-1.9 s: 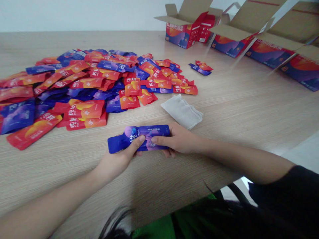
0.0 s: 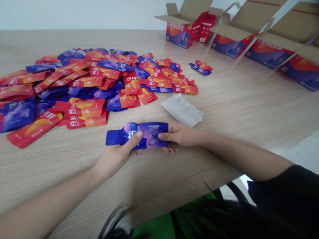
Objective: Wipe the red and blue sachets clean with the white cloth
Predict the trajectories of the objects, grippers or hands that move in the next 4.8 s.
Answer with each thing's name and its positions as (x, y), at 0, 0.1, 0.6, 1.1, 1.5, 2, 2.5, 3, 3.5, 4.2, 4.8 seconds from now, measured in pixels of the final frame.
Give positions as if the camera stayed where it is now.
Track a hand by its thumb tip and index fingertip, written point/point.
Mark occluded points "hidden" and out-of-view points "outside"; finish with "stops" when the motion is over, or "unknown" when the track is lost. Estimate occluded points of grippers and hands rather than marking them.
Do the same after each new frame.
blue sachet: (139, 135) (139, 136) (139, 136) (141, 137) (142, 138) (155, 132) (161, 130) (157, 130) (156, 132) (155, 131) (162, 120)
white cloth: (182, 110) (182, 110) (182, 110) (182, 110) (182, 110) (182, 110) (178, 106) (183, 103) (160, 117) (157, 125) (153, 129)
right hand: (155, 139)/(165, 150) (154, 138)/(164, 147) (153, 139)/(163, 146) (148, 143)/(160, 151) (148, 142)/(161, 149) (162, 125)/(168, 132) (174, 116)/(170, 110) (183, 108)/(176, 99) (156, 132)/(149, 120) (155, 139)/(146, 125) (154, 140)/(146, 125)

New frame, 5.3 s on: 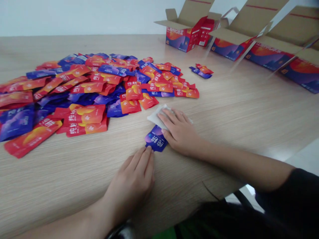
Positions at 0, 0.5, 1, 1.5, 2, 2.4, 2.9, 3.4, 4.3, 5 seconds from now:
white cloth: (168, 117) (159, 133) (167, 117) (158, 130) (159, 125) (162, 120) (162, 128) (157, 133) (169, 117) (161, 123)
right hand: (159, 139)/(154, 123) (158, 144)/(151, 127) (160, 137)/(154, 121) (157, 145)/(151, 127) (158, 144)/(151, 127) (159, 141)/(155, 122) (161, 146)/(154, 128) (158, 148)/(153, 130) (162, 135)/(157, 120) (160, 141)/(152, 126)

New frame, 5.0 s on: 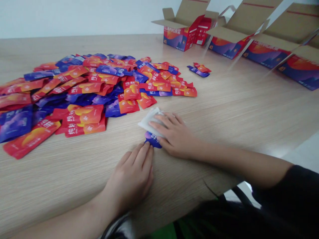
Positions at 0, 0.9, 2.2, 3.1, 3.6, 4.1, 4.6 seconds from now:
white cloth: (159, 121) (167, 114) (155, 127) (161, 121) (153, 131) (165, 115) (154, 130)
right hand: (158, 139)/(151, 125) (162, 133)/(158, 117) (156, 142)/(150, 127) (158, 139)/(152, 122) (155, 145)/(148, 128) (160, 136)/(155, 119) (157, 145)/(150, 127)

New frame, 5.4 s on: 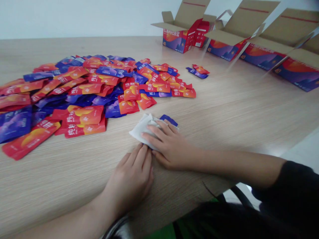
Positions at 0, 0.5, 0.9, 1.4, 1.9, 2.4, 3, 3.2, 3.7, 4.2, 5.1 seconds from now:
blue sachet: (164, 124) (156, 133) (157, 133) (154, 136) (155, 136) (157, 133) (156, 133) (156, 134) (165, 124) (157, 133) (156, 134)
white cloth: (152, 131) (161, 117) (164, 116) (157, 124) (155, 125) (164, 115) (154, 127) (162, 120) (151, 131) (162, 116) (161, 119)
right hand: (155, 147)/(147, 130) (157, 139)/(153, 122) (158, 137)/(153, 121) (156, 141)/(150, 125) (156, 142)/(149, 126) (159, 135)/(155, 119) (156, 144)/(150, 126) (158, 139)/(154, 121) (155, 147)/(147, 130) (159, 137)/(153, 121) (158, 139)/(153, 122)

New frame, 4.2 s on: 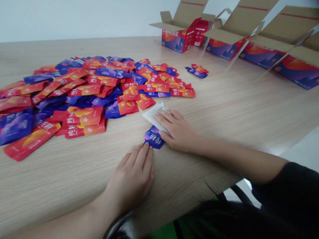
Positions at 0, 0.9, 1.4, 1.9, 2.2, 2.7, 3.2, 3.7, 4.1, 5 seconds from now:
blue sachet: (157, 133) (156, 135) (157, 132) (156, 135) (158, 131) (158, 134) (156, 135) (165, 125) (157, 133) (158, 134)
white cloth: (161, 116) (161, 120) (152, 131) (160, 120) (152, 131) (165, 115) (163, 120) (151, 133) (154, 130) (166, 115)
right hand: (158, 138)/(152, 121) (158, 140)/(152, 123) (156, 146)/(148, 130) (158, 140)/(152, 124) (156, 147)/(148, 128) (161, 136)/(157, 119) (159, 140)/(155, 122) (156, 149)/(148, 131) (157, 146)/(150, 128) (165, 133)/(160, 115)

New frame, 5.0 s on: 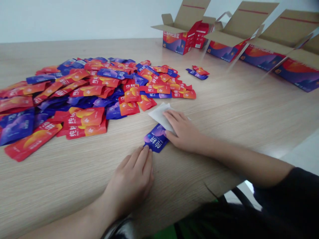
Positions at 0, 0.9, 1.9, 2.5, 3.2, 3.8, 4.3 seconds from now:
blue sachet: (159, 135) (151, 133) (154, 135) (153, 132) (156, 134) (155, 133) (153, 136)
white cloth: (166, 116) (177, 107) (162, 123) (157, 126) (166, 118) (158, 128) (160, 125)
left hand: (151, 168)/(153, 153) (148, 140)/(138, 134) (153, 162)/(155, 141) (153, 169)/(151, 151) (152, 168)/(153, 149) (152, 165)/(155, 149) (153, 166)/(155, 150)
right hand: (166, 134)/(161, 117) (182, 115)/(173, 107) (164, 133)/(154, 120) (157, 141)/(148, 128) (162, 138)/(155, 124) (155, 143)/(150, 127) (157, 140)/(151, 125)

